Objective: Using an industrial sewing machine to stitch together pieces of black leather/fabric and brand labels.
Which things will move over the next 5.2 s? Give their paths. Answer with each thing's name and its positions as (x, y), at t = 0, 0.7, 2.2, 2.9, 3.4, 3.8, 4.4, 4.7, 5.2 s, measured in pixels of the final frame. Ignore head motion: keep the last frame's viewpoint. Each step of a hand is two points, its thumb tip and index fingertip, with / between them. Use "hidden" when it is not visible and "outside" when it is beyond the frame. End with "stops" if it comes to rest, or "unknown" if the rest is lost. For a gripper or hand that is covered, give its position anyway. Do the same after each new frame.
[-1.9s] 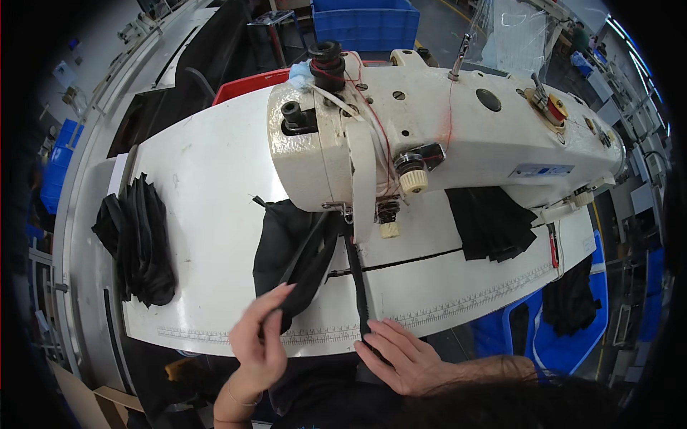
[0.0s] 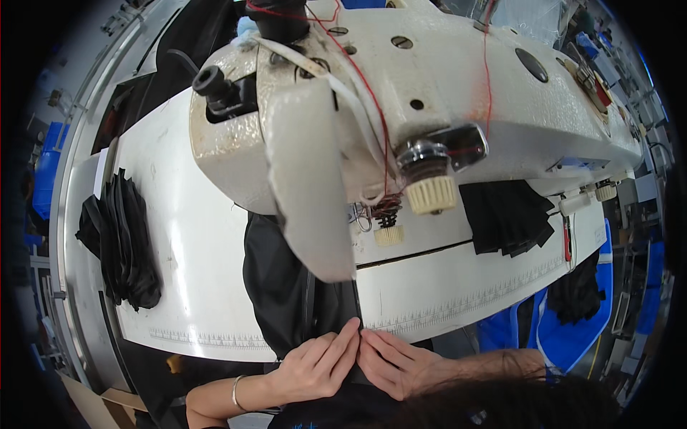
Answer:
black fabric panel with label: (292, 295) hidden hidden (232, 162) (220, 268) (214, 278) (206, 248) (216, 204) (215, 207)
narrow black fabric strip: (355, 306) hidden (398, 323) (399, 306) (354, 314) (333, 304) (329, 288) (337, 294) (337, 294)
left hand: (337, 351)/(348, 334) (322, 268)/(338, 250) (308, 272)/(326, 242) (304, 247)/(303, 236) (269, 283)/(276, 274) (302, 282)/(278, 234) (296, 224)/(304, 200) (312, 181)/(316, 149) (309, 190)/(318, 152)
right hand: (380, 370)/(370, 352) (368, 286)/(357, 271) (376, 233)/(372, 222) (367, 250)/(350, 237) (331, 308)/(339, 300) (318, 262)/(315, 261) (353, 285)/(335, 268) (371, 266)/(347, 250) (373, 272)/(352, 256)

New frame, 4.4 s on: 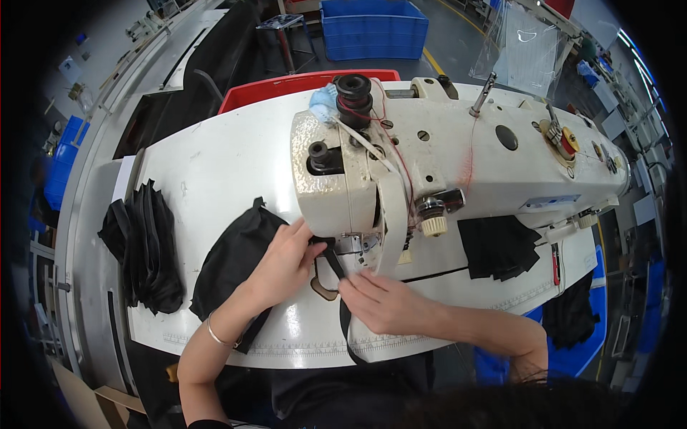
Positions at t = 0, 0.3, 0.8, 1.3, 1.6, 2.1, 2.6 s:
black fabric panel with label: (238, 263) (250, 225) (250, 228) (268, 241) (268, 233) (264, 253) (270, 256)
narrow black fabric strip: (345, 306) (349, 312) (350, 312) (361, 305) stops
left hand: (320, 248)/(328, 229) (335, 213)/(341, 187) (332, 220)/(343, 189) (231, 296)/(246, 282) (221, 269)/(251, 248) (314, 292)/(304, 265) (331, 289)/(321, 260)
right hand: (365, 303)/(351, 288) (381, 289)/(361, 274) (382, 294)/(365, 279) (365, 385)/(344, 382) (293, 260)/(293, 242) (323, 287)/(325, 269) (316, 312)/(320, 281)

